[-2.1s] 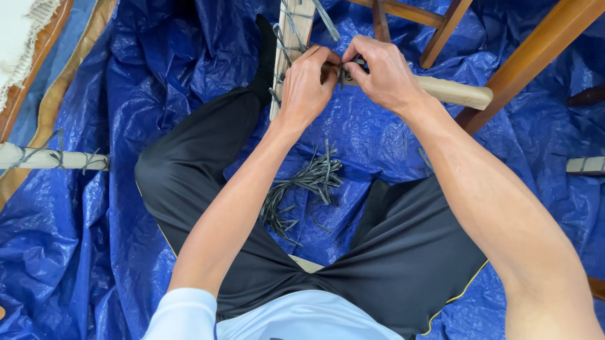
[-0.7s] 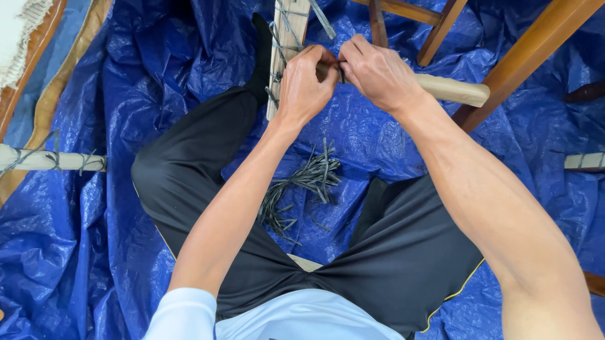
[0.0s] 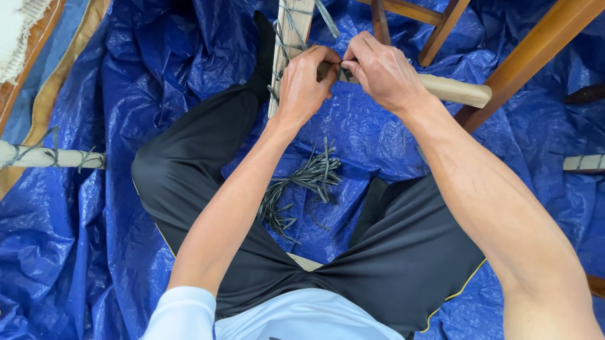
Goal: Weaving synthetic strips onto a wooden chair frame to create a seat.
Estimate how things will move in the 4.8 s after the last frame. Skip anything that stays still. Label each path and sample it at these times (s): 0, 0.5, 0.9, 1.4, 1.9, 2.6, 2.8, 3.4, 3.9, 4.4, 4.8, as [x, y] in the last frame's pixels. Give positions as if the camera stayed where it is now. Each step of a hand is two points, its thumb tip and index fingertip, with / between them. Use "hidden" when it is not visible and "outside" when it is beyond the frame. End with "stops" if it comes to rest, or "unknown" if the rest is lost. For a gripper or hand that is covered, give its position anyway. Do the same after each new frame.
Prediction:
grey synthetic strip: hidden hidden hidden hidden hidden hidden [322, 174] [358, 100] [381, 89] [415, 112] [363, 134]
left hand: [335, 67]/[338, 63] [337, 68]/[336, 64] [337, 71]/[331, 65] [337, 78]/[330, 72] [334, 82]/[332, 73] [329, 185]/[329, 177] [331, 188]/[329, 178] [356, 115]/[361, 98] [383, 114]/[395, 102] [398, 111]/[406, 100] [403, 81]/[404, 71]
right hand: [345, 65]/[353, 55] [344, 67]/[350, 58] [350, 57]/[354, 53] [355, 54]/[362, 50] [354, 55]/[360, 48] [343, 37]/[349, 39] [354, 38]/[357, 39] [359, 59]/[353, 67] [387, 84]/[387, 86] [419, 104]/[413, 108] [375, 112]/[371, 111]

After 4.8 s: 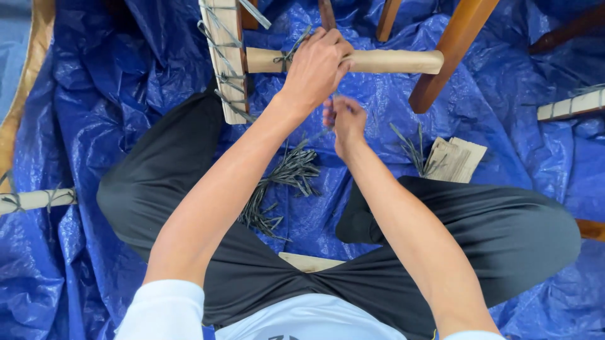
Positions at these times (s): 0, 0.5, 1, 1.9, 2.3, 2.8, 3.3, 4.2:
grey synthetic strip: [329, 125] [342, 85] [343, 74] [349, 53] [348, 62] [347, 67] [347, 67] [348, 59]
left hand: [351, 66]/[350, 55] [353, 46]/[343, 44] [353, 43]/[343, 41] [354, 59]/[350, 54] [352, 50]/[341, 47] [350, 45]/[340, 41] [349, 43]/[338, 42] [347, 54]/[347, 50]
right hand: [337, 100]/[333, 99] [344, 68]/[347, 63] [348, 87]/[340, 96] [356, 12]/[349, 27] outside/[385, 10] [346, 101]/[346, 86] [341, 80]/[334, 93] [358, 27]/[363, 41]

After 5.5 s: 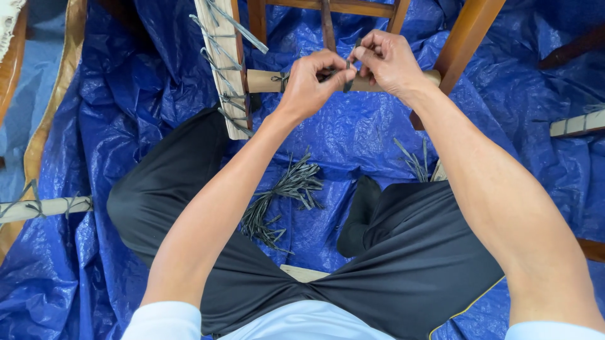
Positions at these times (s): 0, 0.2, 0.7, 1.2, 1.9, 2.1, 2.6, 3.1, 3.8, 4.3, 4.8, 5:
left hand: [351, 74]/[346, 70] [352, 108]/[350, 103] [350, 85]/[347, 79] [347, 60]/[339, 54] [339, 81]/[335, 75] [345, 83]/[340, 57] [346, 72]/[340, 68] [335, 79]/[337, 64] [337, 73]/[342, 58] [339, 74]/[339, 72] [344, 96]/[343, 93] [351, 94]/[347, 89]
right hand: [355, 52]/[357, 57] [359, 36]/[361, 40] [348, 55]/[351, 56] [349, 62]/[347, 69] [349, 60]/[351, 69] [347, 61]/[350, 70] [349, 61]/[349, 70] [349, 63]/[349, 71] [355, 72]/[354, 65] [357, 57]/[360, 53] [363, 44]/[367, 46] [355, 59]/[360, 60]

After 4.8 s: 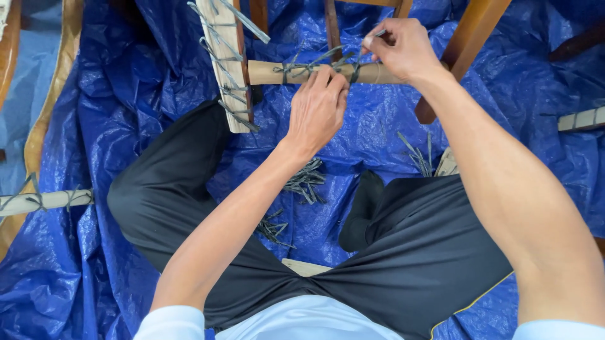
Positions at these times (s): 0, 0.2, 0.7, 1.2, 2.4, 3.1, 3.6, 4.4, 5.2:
left hand: [344, 92]/[342, 89] [351, 90]/[347, 84] [346, 84]/[345, 85] [346, 79]/[342, 79] [337, 56]/[343, 44] [344, 69]/[339, 46] [344, 69]/[335, 43] [345, 61]/[349, 56] [350, 67]/[347, 62]
right hand: [364, 39]/[367, 41] [355, 54]/[360, 55] [352, 51]/[360, 48] [352, 50]/[357, 52] [352, 62]/[354, 66] [354, 70]/[358, 65] [354, 68]/[356, 59] [359, 69]/[364, 59] [361, 65]/[366, 60]

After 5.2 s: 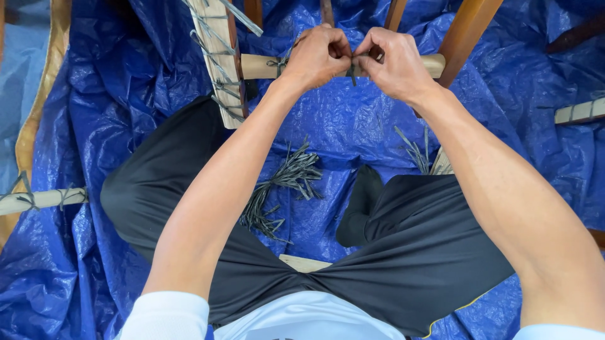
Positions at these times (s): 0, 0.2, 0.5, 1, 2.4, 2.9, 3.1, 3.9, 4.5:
bundle of grey synthetic strips: [281, 179] [281, 179] [281, 179] [281, 179] [290, 169] [290, 168] stops
grey synthetic strip: [353, 67] [353, 64] [352, 63] [351, 66] [319, 59] stops
grey synthetic strip: hidden hidden hidden hidden hidden hidden hidden [294, 142] [297, 123]
left hand: [347, 61]/[343, 56] [347, 63]/[339, 57] [342, 65]/[334, 60] [339, 65]/[332, 59] [289, 186]/[293, 177] stops
right hand: [358, 59]/[363, 54] [356, 54]/[363, 55] [365, 58]/[367, 56] [368, 59]/[373, 56] [328, 97]/[332, 90] [319, 113]/[322, 108] [317, 119]/[318, 112] [300, 132]/[300, 128] [311, 87]/[311, 84]

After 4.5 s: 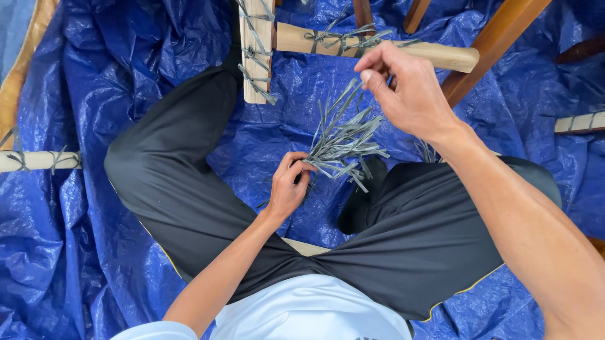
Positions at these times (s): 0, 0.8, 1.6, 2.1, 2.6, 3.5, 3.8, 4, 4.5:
grey synthetic strip: [340, 111] [367, 85] [402, 65] [436, 36] [465, 40] [442, 58] [366, 126] [363, 139] [383, 109]
left hand: [306, 171]/[313, 168] [303, 170]/[309, 167] [304, 175]/[311, 174] [305, 169]/[306, 156] [415, 98]/[402, 47] [450, 33]/[450, 30] [411, 47]/[416, 42] [410, 47]/[407, 47] [393, 54]/[398, 48]
right hand: [363, 75]/[362, 71] [407, 31]/[409, 29] [474, 2]/outside outside/[523, 8] [512, 21]/[520, 23] [442, 86]/[428, 91] [372, 129]/[367, 137] [384, 95]/[374, 94] [413, 75]/[398, 75]

